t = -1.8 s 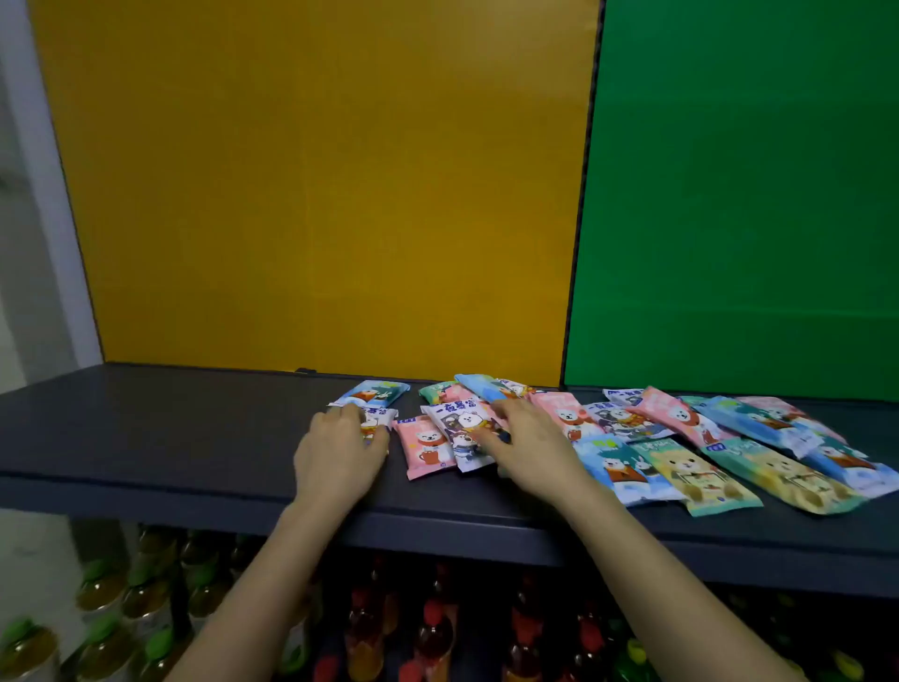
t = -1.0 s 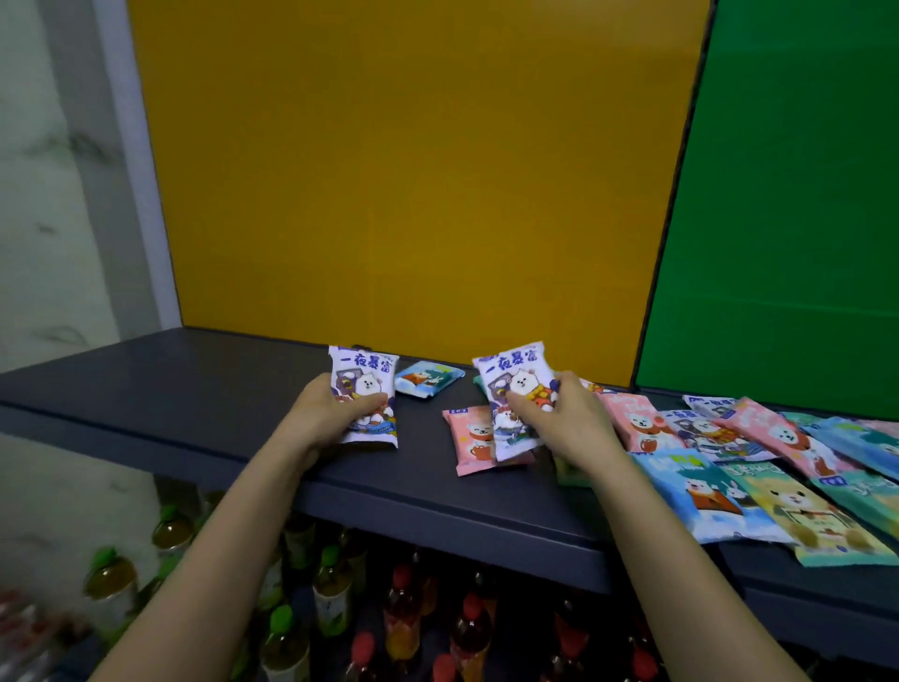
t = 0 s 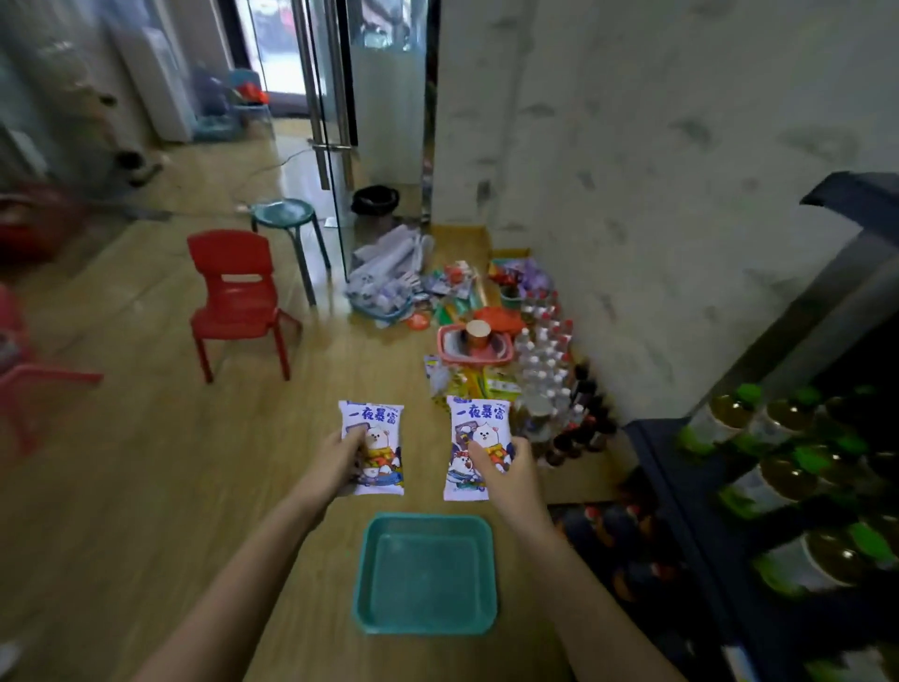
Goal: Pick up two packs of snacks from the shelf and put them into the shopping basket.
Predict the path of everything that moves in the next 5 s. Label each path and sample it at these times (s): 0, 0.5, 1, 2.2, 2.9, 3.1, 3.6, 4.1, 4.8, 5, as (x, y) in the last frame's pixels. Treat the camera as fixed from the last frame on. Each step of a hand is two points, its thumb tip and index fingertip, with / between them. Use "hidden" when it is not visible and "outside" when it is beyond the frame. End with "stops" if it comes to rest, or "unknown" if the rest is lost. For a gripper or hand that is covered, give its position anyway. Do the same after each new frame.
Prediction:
white and purple snack pack: (372, 449) (367, 502) (383, 552) (386, 538) stops
white and purple snack pack: (478, 449) (427, 501) (420, 554) (407, 542) stops
left hand: (364, 431)/(382, 440) (365, 503)/(363, 510) (382, 551)/(380, 554) (388, 443)/(384, 445) (713, 407)/(694, 399) outside unknown
right hand: (465, 440)/(485, 448) (424, 494)/(430, 495) (423, 551)/(424, 552) (487, 454)/(485, 448) outside unknown

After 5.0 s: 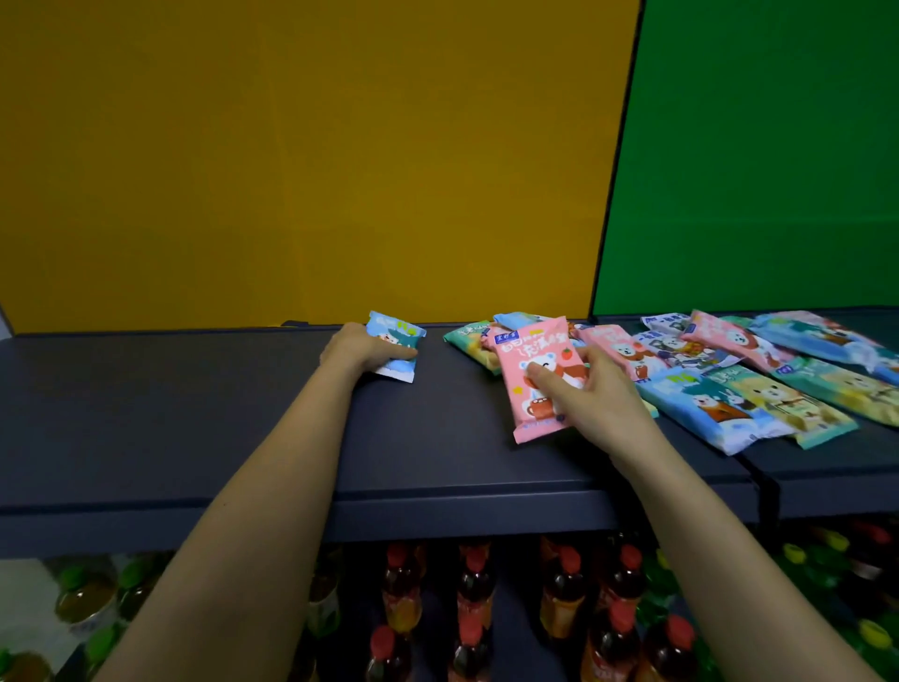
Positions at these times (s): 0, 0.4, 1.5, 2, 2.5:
blue snack pack: (395, 346) (253, 368) hidden outside outside
pink snack pack: (542, 378) (449, 376) hidden outside outside
left hand: (423, 349)/(383, 347) (267, 366)/(258, 354) unknown
right hand: (525, 362)/(558, 347) (430, 365)/(454, 352) unknown

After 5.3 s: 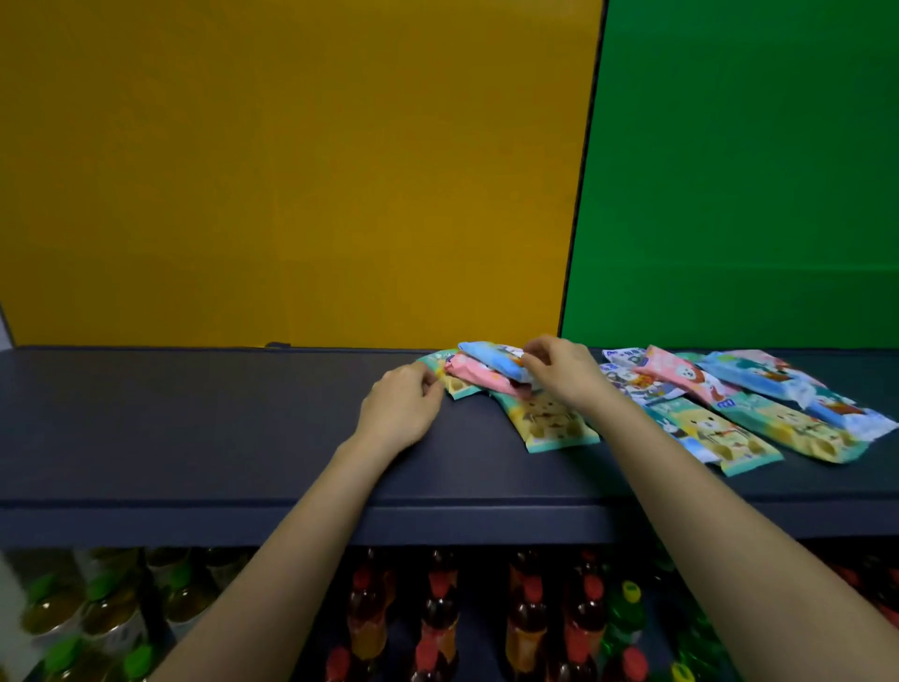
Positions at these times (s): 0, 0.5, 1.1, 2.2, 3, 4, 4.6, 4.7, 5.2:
pink snack pack: (479, 373) (483, 375) (418, 327) hidden outside outside stops
blue snack pack: (496, 360) (503, 364) (512, 312) hidden outside outside stops
left hand: (437, 378)/(433, 382) (483, 366)/(454, 367) (403, 309)/(391, 309) unknown
right hand: (524, 355)/(525, 352) (490, 356)/(522, 364) (498, 287)/(510, 292) unknown

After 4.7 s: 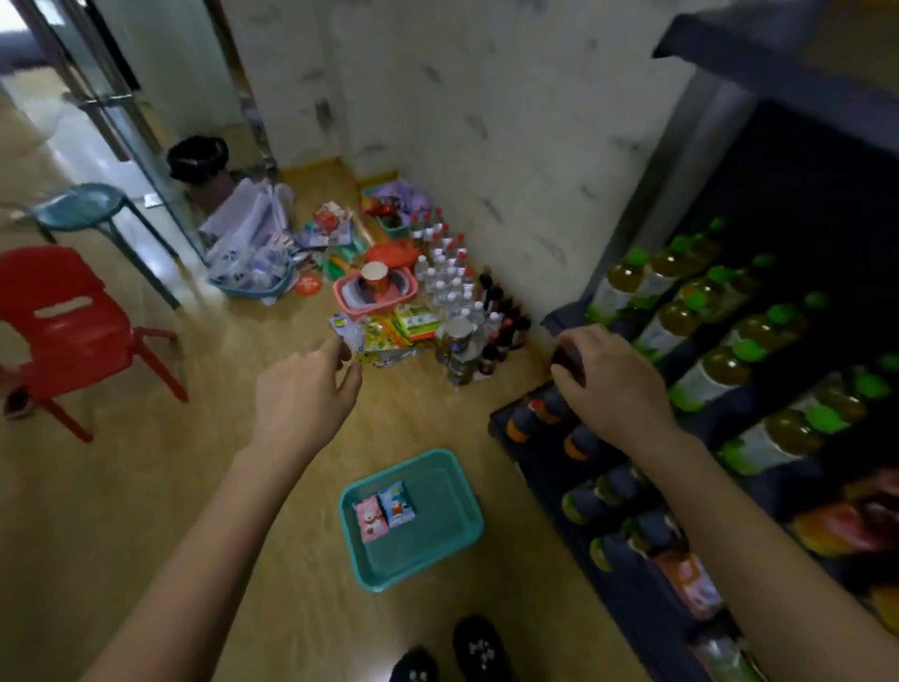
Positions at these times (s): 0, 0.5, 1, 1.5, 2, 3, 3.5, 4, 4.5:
green and yellow bear snack pack: outside outside outside outside outside outside (497, 396) (310, 474) (364, 516)
green and yellow bear snack pack: outside outside outside outside outside hidden (750, 370) (387, 431) (395, 500)
left hand: (356, 355)/(344, 350) (834, 397)/(798, 378) outside outside outside outside (463, 390)/(477, 380) (308, 481)/(307, 483) (364, 518)/(356, 520)
right hand: (552, 357)/(558, 332) outside unknown

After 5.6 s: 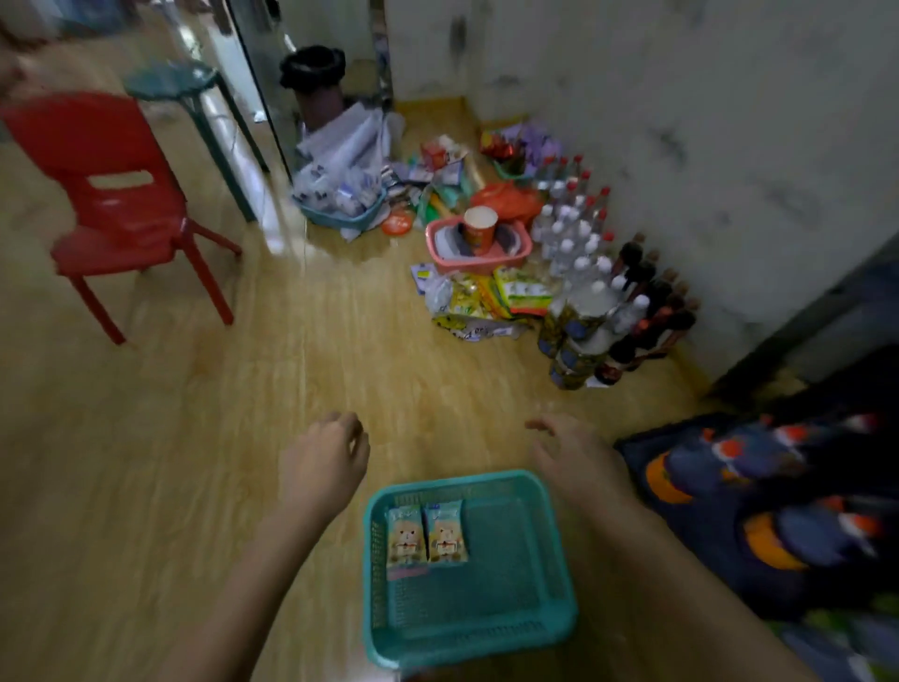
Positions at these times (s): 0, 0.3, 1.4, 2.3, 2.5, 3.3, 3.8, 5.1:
left hand: (364, 424)/(358, 430) outside unknown
right hand: (531, 433)/(523, 416) outside unknown

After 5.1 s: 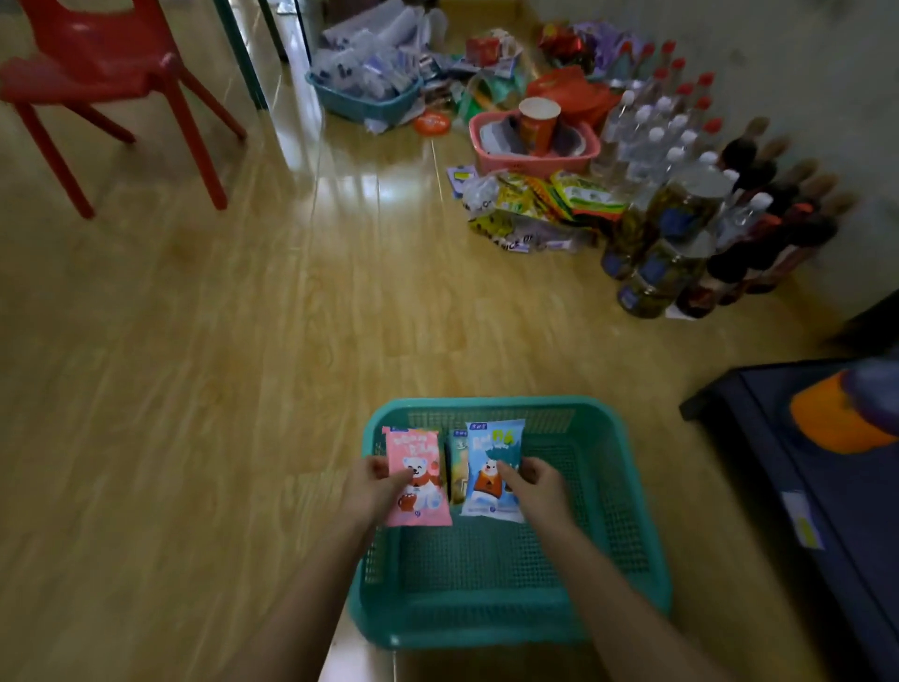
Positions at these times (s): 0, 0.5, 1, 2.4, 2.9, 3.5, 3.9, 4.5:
pink snack pack: (416, 477) (425, 471) (464, 384) hidden hidden hidden hidden hidden
blue snack pack: (493, 470) (476, 466) (619, 371) hidden hidden hidden hidden hidden
left hand: (409, 471)/(402, 471) (415, 464)/(404, 459) outside/(441, 56) unknown
right hand: (493, 463)/(501, 473) (487, 469)/(495, 459) outside unknown

